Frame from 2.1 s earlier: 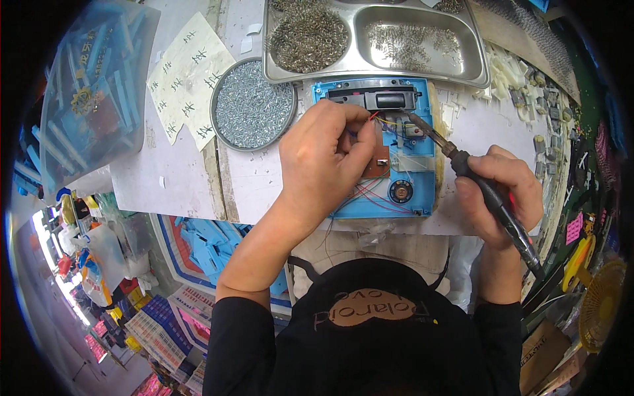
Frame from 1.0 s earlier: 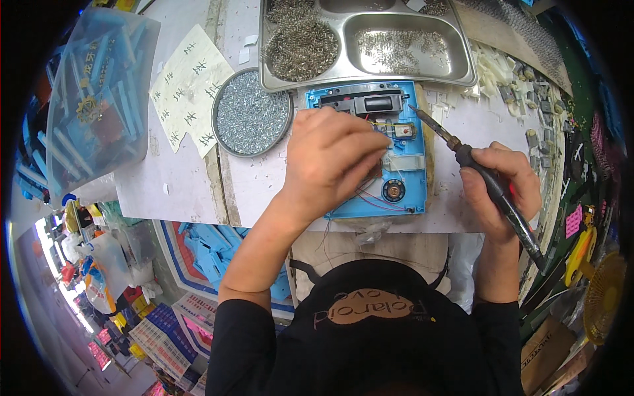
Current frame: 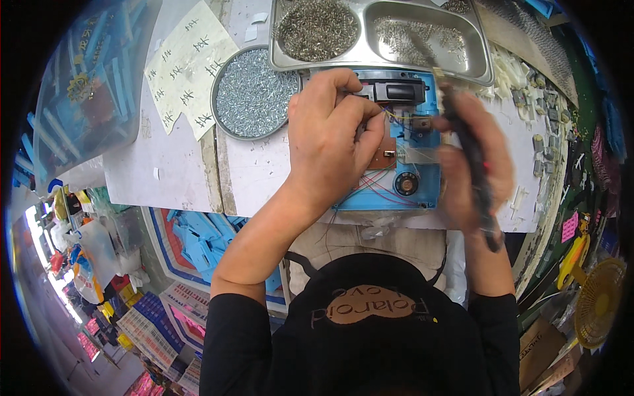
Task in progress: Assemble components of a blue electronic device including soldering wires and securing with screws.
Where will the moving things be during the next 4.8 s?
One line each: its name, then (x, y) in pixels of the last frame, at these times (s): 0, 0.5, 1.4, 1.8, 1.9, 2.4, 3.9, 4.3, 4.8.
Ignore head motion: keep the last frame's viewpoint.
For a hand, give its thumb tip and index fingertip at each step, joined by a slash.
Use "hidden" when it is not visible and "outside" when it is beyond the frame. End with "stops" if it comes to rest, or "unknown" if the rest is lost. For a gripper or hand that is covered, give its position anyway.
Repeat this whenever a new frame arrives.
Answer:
black soldering iron: (464, 134) (474, 174) (465, 166) (473, 174) (476, 175) (482, 174) (455, 142) (456, 143) (494, 213)
thin speaker wires: hidden hidden hidden hidden hidden hidden (416, 143) (418, 143) (404, 171)
left hand: (374, 118)/(371, 112) (377, 120)/(373, 112) (378, 115)/(373, 111) (377, 118)/(372, 113) (376, 118)/(372, 113) (375, 117)/(373, 114) (401, 148)/(398, 138) (402, 148)/(401, 140) (390, 171)/(400, 164)
right hand: (430, 151)/(450, 102) (458, 173)/(470, 150) (446, 165)/(455, 142) (462, 178)/(475, 154) (466, 178)/(477, 155) (471, 177)/(484, 155) (430, 149)/(443, 109) (429, 147)/(445, 109) (488, 218)/(492, 193)

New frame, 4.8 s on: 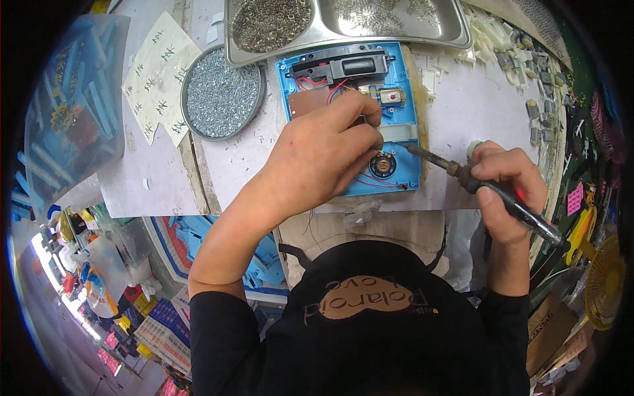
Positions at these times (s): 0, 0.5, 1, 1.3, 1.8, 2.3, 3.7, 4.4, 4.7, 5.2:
black soldering iron: (484, 188) (471, 191) (483, 188) (494, 190) (497, 189) (480, 193) (589, 211) hidden hidden hidden
left hand: (365, 152)/(373, 143) (365, 152)/(372, 144) (365, 152)/(374, 144) (365, 152)/(372, 144) (366, 153)/(376, 144) (366, 154)/(375, 146) (357, 152)/(358, 143) (345, 161)/(357, 127) (356, 164)/(371, 135) (378, 136)/(383, 102)
right hand: (478, 194)/(480, 166) (458, 195)/(456, 175) (468, 187)/(466, 165) (487, 192)/(487, 166) (489, 193)/(490, 164) (468, 195)/(467, 173) (594, 210)/(595, 199) (599, 185)/(594, 166) (458, 119)/(460, 108) (406, 96)/(420, 100)

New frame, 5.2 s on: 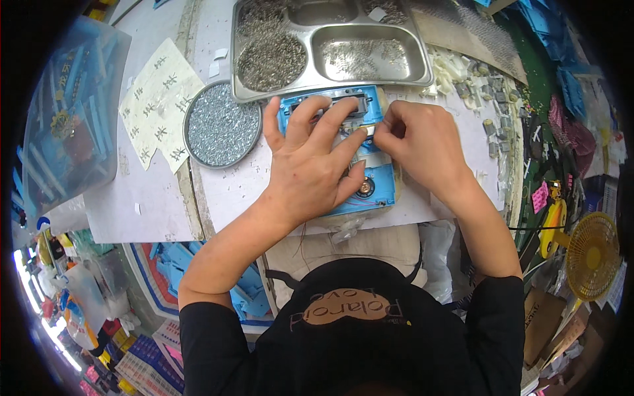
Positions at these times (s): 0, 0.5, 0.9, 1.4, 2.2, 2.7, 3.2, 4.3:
blue plastic back cover: hidden hidden hidden hidden (347, 85) (343, 146) (335, 151) (338, 152)
left hand: (358, 163)/(362, 135) (354, 163)/(354, 139) (343, 150)/(343, 135) (350, 126)/(350, 119) (319, 120)/(323, 98) (330, 167)/(282, 110) (315, 175)/(277, 134) (227, 139)/(222, 138)
right hand: (380, 129)/(391, 131) (375, 146)/(379, 135) outside unknown

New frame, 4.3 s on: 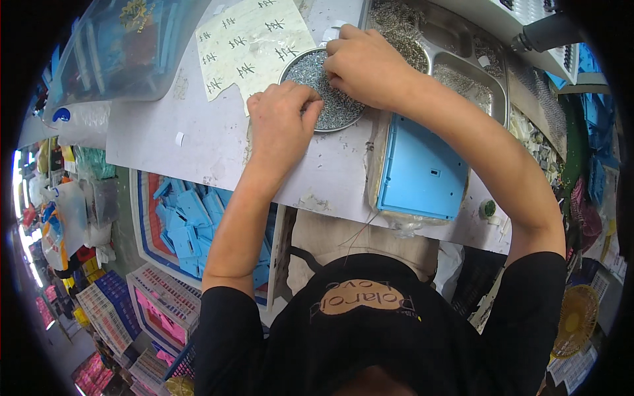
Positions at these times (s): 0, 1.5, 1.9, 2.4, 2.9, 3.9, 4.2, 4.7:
left hand: (319, 104)/(314, 101) (443, 153)/(435, 141) (458, 169)/(453, 164) (458, 108)/(450, 101) (456, 165)/(449, 157) (435, 173)/(450, 161) (405, 115)/(416, 99) (322, 80)/(316, 69)
right hand: (338, 75)/(337, 73) (463, 169)/(470, 161) (467, 177)/(477, 169) (485, 169)/(491, 163) (463, 172)/(472, 165) (441, 198)/(447, 187) (439, 200)/(445, 184) (445, 202)/(457, 181)

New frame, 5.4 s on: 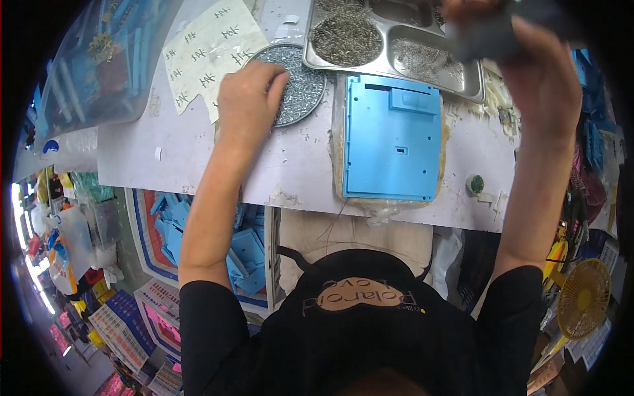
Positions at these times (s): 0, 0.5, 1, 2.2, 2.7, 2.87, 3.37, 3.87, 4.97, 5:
gray electric screwdriver: (515, 35) (554, 196) (553, 205) (535, 240) (532, 245) (526, 252) (537, 221) (545, 171) (533, 147) (537, 151)
left hand: (287, 78)/(283, 76) (400, 195)/(400, 180) (397, 215)/(386, 199) (305, 98)/(310, 100) (381, 136)/(382, 133) (393, 154)/(391, 146) (392, 156)/(388, 151) (396, 161)/(389, 152) stops
right hand: (530, 30)/outside (540, 268)/(590, 172) (540, 274)/(581, 185) (481, 243)/(497, 202) (461, 236)/(484, 208) (446, 232)/(474, 217) (461, 208)/(484, 192) (491, 174)/(493, 172) (460, 148)/(476, 133) (459, 152)/(473, 135)

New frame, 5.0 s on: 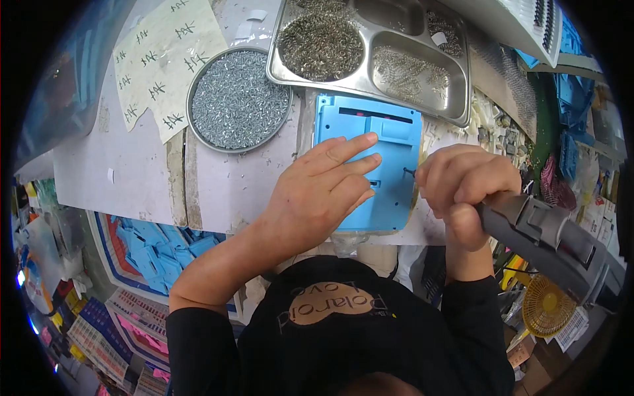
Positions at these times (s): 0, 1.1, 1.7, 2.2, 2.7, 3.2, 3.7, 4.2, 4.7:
gray electric screwdriver: (528, 230) (516, 255) (510, 116) (445, 51) (455, 94) (429, 274) (432, 269) (435, 283) (386, 367)
left hand: (366, 193)/(364, 185) (354, 207)/(356, 194) (263, 146)/(277, 131) (251, 154)/(249, 151) (277, 168)/(262, 167) (317, 185)/(311, 179) (244, 115)/(236, 108) (250, 111)/(236, 107) (316, 226)/(312, 223)
right hand: (446, 218)/(464, 195) (523, 312)/(514, 239) (489, 91)/(448, 38) (339, 36)/(351, 40) (331, 78)/(351, 81) (457, 301)/(395, 204) (308, 254)/(332, 196) (308, 271)/(327, 222) (362, 383)/(361, 308)

